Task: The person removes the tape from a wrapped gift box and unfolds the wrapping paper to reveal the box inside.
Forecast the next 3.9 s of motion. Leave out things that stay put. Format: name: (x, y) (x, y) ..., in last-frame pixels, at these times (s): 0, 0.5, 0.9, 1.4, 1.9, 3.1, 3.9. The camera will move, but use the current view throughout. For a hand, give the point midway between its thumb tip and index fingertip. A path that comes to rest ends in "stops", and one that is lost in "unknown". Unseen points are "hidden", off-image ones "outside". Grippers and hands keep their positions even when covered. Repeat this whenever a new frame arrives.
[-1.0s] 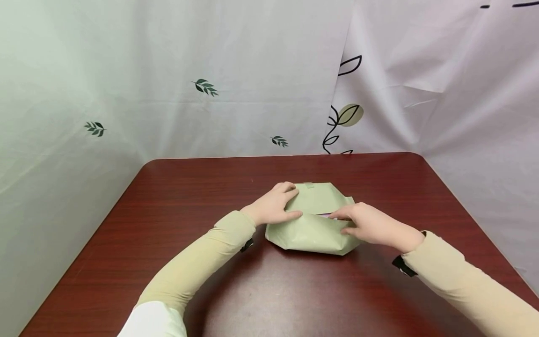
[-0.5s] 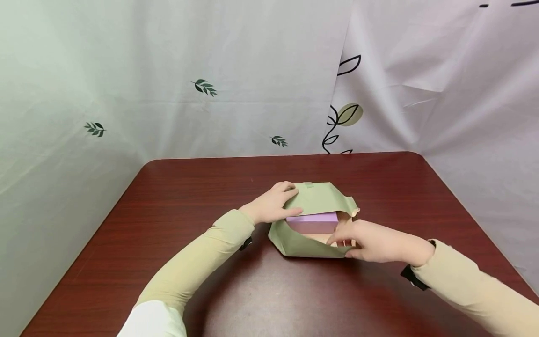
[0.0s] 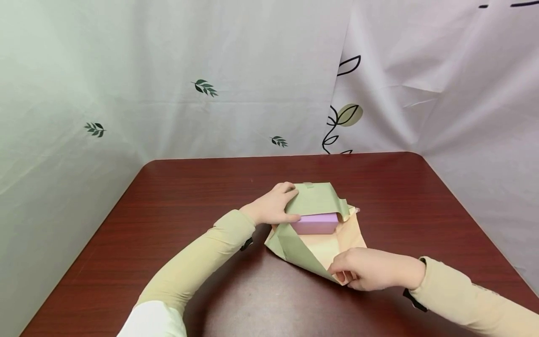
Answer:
left hand: (296, 205) (297, 208) (297, 208) (291, 215) (281, 205) (276, 190) (278, 188)
right hand: (347, 286) (342, 298) (339, 308) (336, 251) (338, 218) (344, 177) (339, 185)

